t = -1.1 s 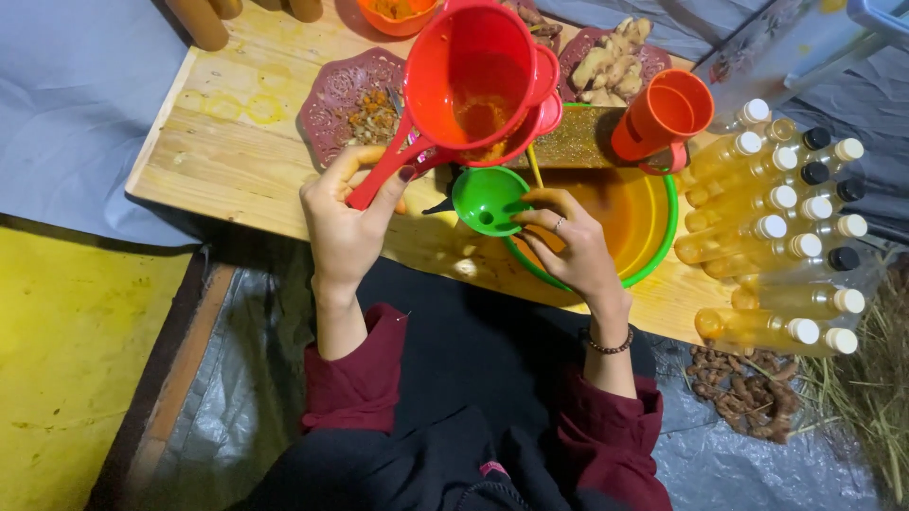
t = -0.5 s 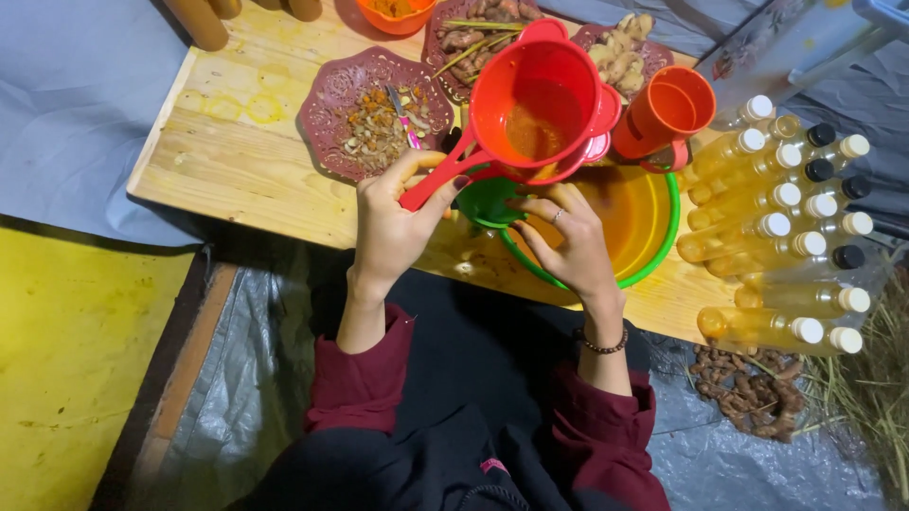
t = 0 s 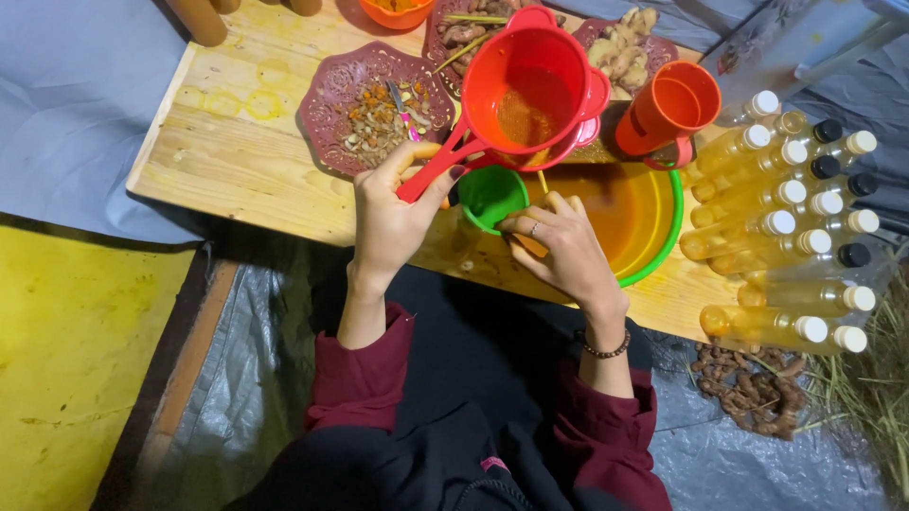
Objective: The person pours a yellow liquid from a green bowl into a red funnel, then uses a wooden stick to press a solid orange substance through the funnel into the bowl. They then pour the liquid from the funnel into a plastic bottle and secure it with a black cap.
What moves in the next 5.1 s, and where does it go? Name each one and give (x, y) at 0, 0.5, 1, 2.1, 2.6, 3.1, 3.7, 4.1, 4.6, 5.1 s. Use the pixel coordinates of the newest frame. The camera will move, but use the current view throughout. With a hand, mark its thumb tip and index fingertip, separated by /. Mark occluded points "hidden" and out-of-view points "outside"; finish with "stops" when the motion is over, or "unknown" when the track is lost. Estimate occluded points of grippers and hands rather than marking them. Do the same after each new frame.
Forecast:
red plastic strainer with orange pulp: (524, 89) (523, 88) (545, 107) (622, 175) (495, 202) (489, 215) (488, 216) (494, 199) (499, 198) (500, 192)
red plastic strainer: (540, 158) (537, 155) (554, 173) (483, 174) (485, 220) (489, 227) (488, 225) (494, 207) (499, 205) (500, 200)
green plastic funnel: (491, 199) (479, 208) (478, 222) (477, 238) stops
left hand: (459, 165)/(451, 161) (458, 163)/(450, 158) (475, 177)/(469, 173) (399, 220)/(395, 241) (402, 223)/(397, 246) (407, 290)/(418, 230) (405, 246)/(411, 227) (422, 221)/(418, 208) (430, 220)/(427, 202) (429, 214)/(426, 191)
right hand: (508, 238)/(503, 234) (505, 235)/(492, 236) (507, 250)/(498, 239) (559, 276)/(538, 267) (452, 274)/(436, 276) (427, 266)/(422, 293) (506, 281)/(530, 261) (453, 241)/(497, 207) (466, 240)/(511, 200) (706, 167)/(721, 156)

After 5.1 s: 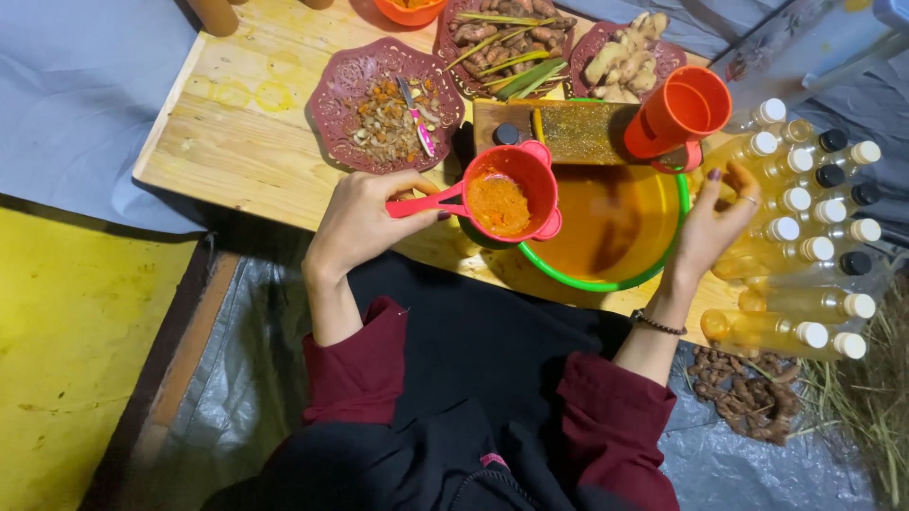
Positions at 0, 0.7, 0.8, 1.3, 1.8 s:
red plastic mug: (679, 114) (686, 110) (693, 113) (614, 223) (603, 224)
right hand: (714, 173)/(729, 162) (686, 154)/(679, 160) (692, 161)/(685, 168) (632, 236)/(640, 239) (606, 240)/(615, 243)

